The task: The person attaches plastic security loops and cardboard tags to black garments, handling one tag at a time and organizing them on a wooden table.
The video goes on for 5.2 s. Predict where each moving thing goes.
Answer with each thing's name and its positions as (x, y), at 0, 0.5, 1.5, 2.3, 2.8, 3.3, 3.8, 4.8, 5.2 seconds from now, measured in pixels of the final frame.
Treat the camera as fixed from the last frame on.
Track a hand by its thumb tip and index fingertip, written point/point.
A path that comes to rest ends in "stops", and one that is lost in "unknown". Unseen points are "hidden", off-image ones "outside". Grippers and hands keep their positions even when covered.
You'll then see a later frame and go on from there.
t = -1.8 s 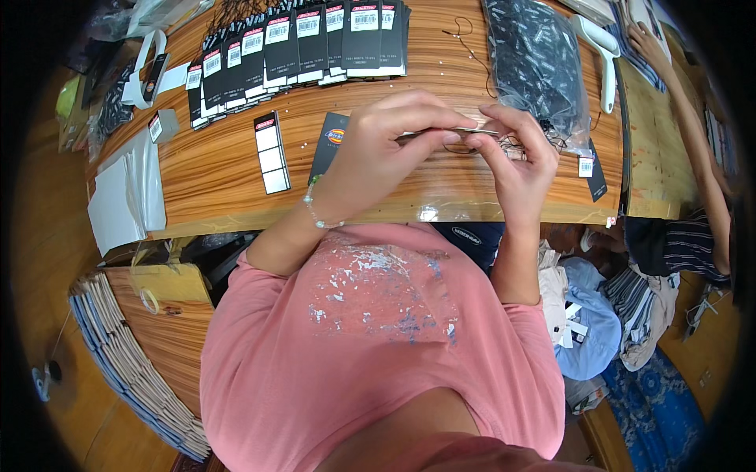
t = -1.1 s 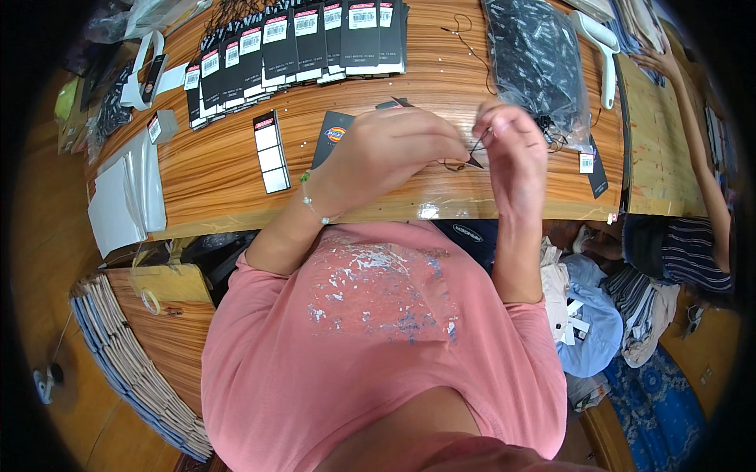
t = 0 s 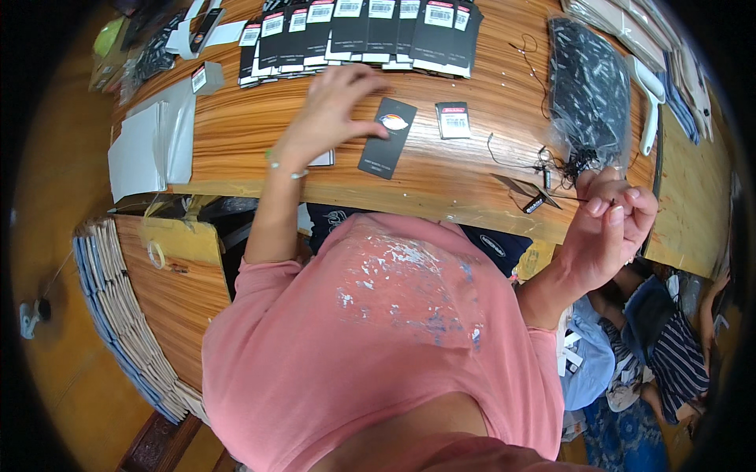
black hang tag with barcode card: (526, 191) (532, 186) (505, 191) (507, 182) (509, 178) (506, 184) (496, 191) (486, 166) (496, 141)
black cord with plastic seal: (558, 198) (565, 198) (527, 188) (532, 162) (531, 151) (539, 136) (519, 177) (526, 122) (534, 117)
narrow white paneled tag: (324, 156) (321, 126) (515, 152) (526, 146) (536, 143) (536, 138) (466, 83) (518, 132) (501, 109)
left hand: (375, 125)/(379, 82) (313, 122)/(310, 83) (517, 154)/(532, 133) (518, 150)/(533, 135) (511, 145)/(525, 136) (508, 147)/(525, 140) (497, 155)/(515, 152) (498, 131)/(511, 123) (484, 127)/(495, 115)
right hand: (615, 212)/(632, 190) (603, 214)/(615, 196) (548, 162)/(561, 164) (547, 150)/(567, 152) (545, 154)/(571, 145) (536, 145)/(553, 123) (524, 138)/(515, 137) (556, 115)/(546, 110) (579, 129)/(565, 123)

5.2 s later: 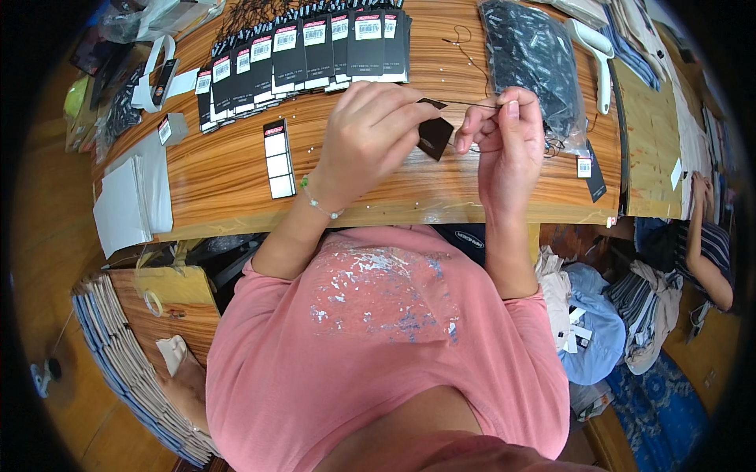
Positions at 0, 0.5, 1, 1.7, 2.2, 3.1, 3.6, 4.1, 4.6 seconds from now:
black hang tag with barcode card: (433, 136) (434, 135) (478, 152) (460, 172) (450, 105) (471, 114) (453, 118) (444, 134) (441, 132)
black cord with plastic seal: (467, 104) (450, 125) (508, 144) (515, 117) (481, 116) (449, 105) (444, 92) (443, 106) (435, 106)
narrow white paneled tag: (430, 104) (434, 123) (462, 128) (432, 152) hidden hidden hidden hidden hidden
left hand: (421, 125)/(427, 112) (465, 162)/(439, 113) (458, 160)/(456, 136) (470, 174)/(463, 130) (445, 124)/(443, 104) (434, 102)/(432, 81) (419, 91)/(416, 74) (425, 102)/(420, 81) (432, 115)/(431, 88)
right hand: (514, 102)/(500, 101) (481, 153)/(478, 143) (609, 153)/(588, 136) (598, 104)/(587, 88) (579, 112)/(572, 90) (538, 97)/(534, 97) (554, 97)/(538, 72) (525, 101)/(526, 84) (468, 111)/(461, 99)

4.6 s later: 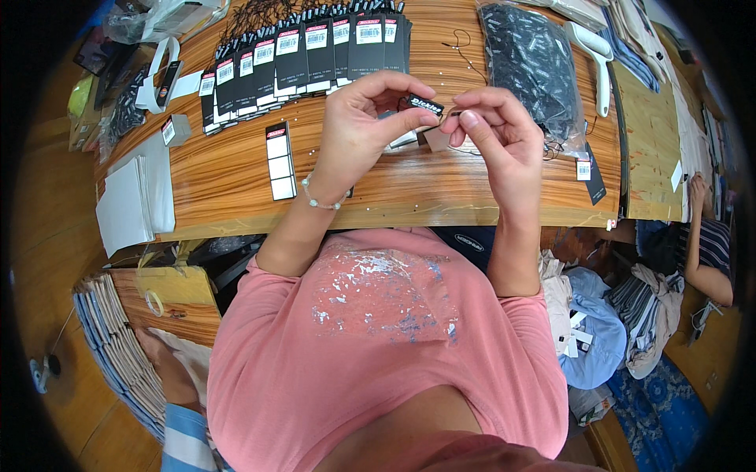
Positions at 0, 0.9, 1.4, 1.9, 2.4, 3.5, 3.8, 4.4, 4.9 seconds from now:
black hang tag with barcode card: (438, 135) (416, 170) (424, 178) (429, 164) (435, 131) (389, 52) stops
black cord with plastic seal: (432, 109) (432, 139) (435, 147) (436, 123) (486, 86) outside outside hidden hidden
black Dickies hang tag: (342, 185) (342, 185) (342, 185) (342, 185) (342, 185) (342, 185) (342, 185) (318, 163) (318, 163)
left hand: (429, 118)/(428, 92) (427, 148)/(435, 130) (431, 158)/(441, 142) (431, 134)/(440, 112) (440, 133)/(425, 92) (390, 28)/(377, 7) (389, 33)/(377, 12) (339, 144)/(340, 118) (339, 150)/(327, 121)
right hand: (465, 113)/(458, 101) (445, 157)/(458, 134) (440, 165)/(451, 143) (447, 137)/(439, 134) (492, 88)/(467, 76) outside outside (396, 43)/(397, 38) (408, 129)/(410, 110)

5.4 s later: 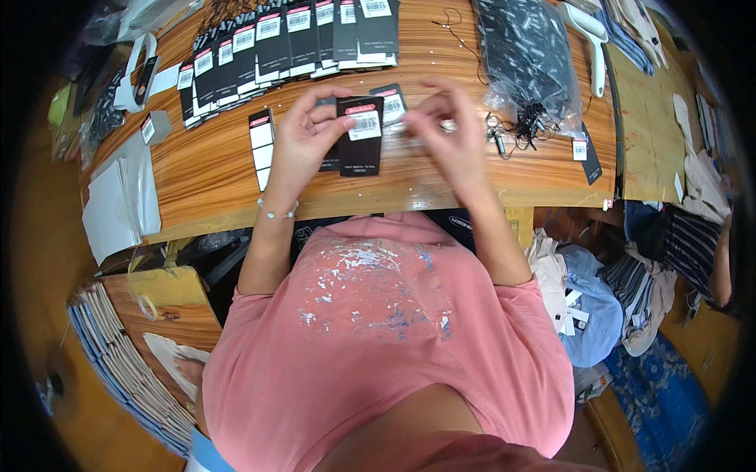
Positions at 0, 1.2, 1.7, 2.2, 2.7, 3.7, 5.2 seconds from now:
black Dickies hang tag: (360, 139) (440, 169) (422, 153) (428, 109) (430, 107) (439, 100) (426, 129)
small barcode card: (363, 119) (445, 166) (427, 144) (429, 104) (434, 99) (447, 97) hidden
black cord with plastic seal: (497, 138) (479, 138) (499, 124) (518, 118) (462, 105) (449, 98) (434, 124)
left hand: (352, 121)/(345, 91) (444, 157)/(448, 155) (417, 137)/(426, 131) (416, 105)/(423, 87) (422, 98)/(421, 76) (429, 109)/(434, 94) (410, 131)/(423, 130)
right hand: (415, 111)/(423, 91) (492, 151)/(492, 136) (567, 153)/(574, 133) (548, 122)/(551, 109) (461, 112)/(467, 107) (451, 101)/(469, 88) (449, 103)/(448, 105)

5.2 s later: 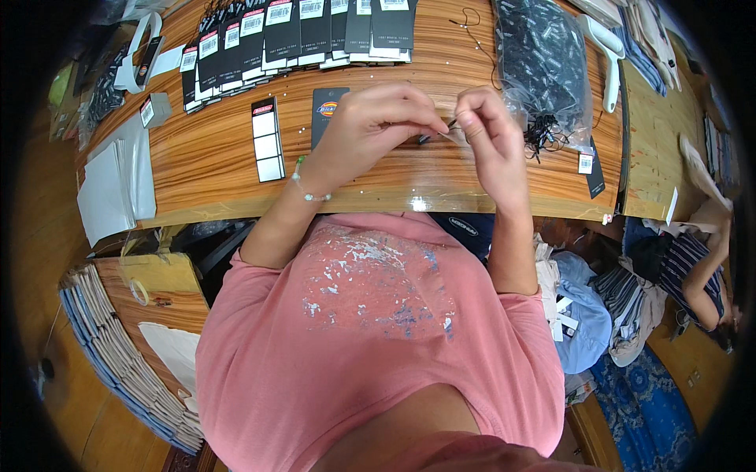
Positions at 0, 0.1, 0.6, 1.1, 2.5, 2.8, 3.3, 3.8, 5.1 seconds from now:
black Dickies hang tag: (439, 133) (444, 145) (438, 146) (464, 95) (368, 181) (377, 192) (329, 223) (284, 195) (285, 92)
small barcode card: hidden hidden (448, 141) (455, 98) hidden hidden hidden hidden hidden
black cord with plastic seal: (446, 127) (468, 122) (467, 127) (486, 92) (371, 138) hidden hidden hidden (302, 38)
narrow white paneled tag: (267, 139) (267, 139) (267, 139) (267, 142) (321, 157) (333, 184) (281, 224) (233, 163) hidden
left hand: (422, 132)/(436, 132) (431, 140)/(444, 141) (436, 137)/(447, 117) (267, 130)/(254, 99) (337, 130)/(335, 113) (352, 161)/(364, 144) (305, 193)/(306, 175) (246, 166)/(244, 151) (273, 61)/(282, 54)
right hand: (464, 107)/(463, 109) (497, 89)/(486, 92) (580, 83)/(573, 63) (534, 96)/(529, 67) (372, 146)/(393, 125) (381, 167)/(408, 154) (335, 172)/(356, 143) (274, 135)/(283, 96) outside

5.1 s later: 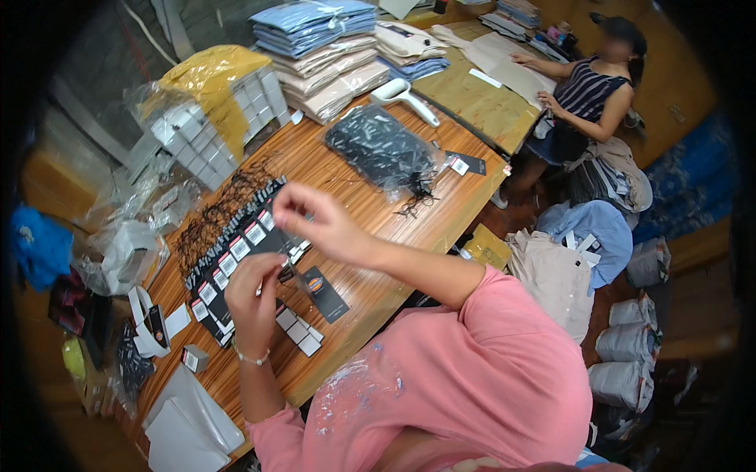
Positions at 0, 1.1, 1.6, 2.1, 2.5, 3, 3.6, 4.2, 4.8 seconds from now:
black Dickies hang tag: (295, 276) (235, 299) (239, 270) (240, 272) (235, 269) (221, 258) (217, 279) (236, 293) (235, 293)
black cord with plastic seal: (287, 244) (210, 213) (202, 208) (222, 219) (217, 208) (224, 219) (203, 257) (215, 264) (215, 263)
left hand: (274, 269)/(278, 261) (214, 261)/(218, 238) (232, 249)/(224, 242) (235, 252)/(225, 226) (229, 252)/(212, 239) (219, 255)/(208, 248) (204, 268)/(185, 248) (216, 272)/(210, 254) (217, 269)/(214, 254)
right hand: (277, 218)/(281, 218) (213, 173)/(210, 178) (210, 192)/(208, 189) (217, 179)/(217, 176) (231, 141)/(227, 145) (245, 139)/(236, 145) (222, 248)/(214, 226) (232, 266)/(220, 246) (226, 266)/(221, 242)

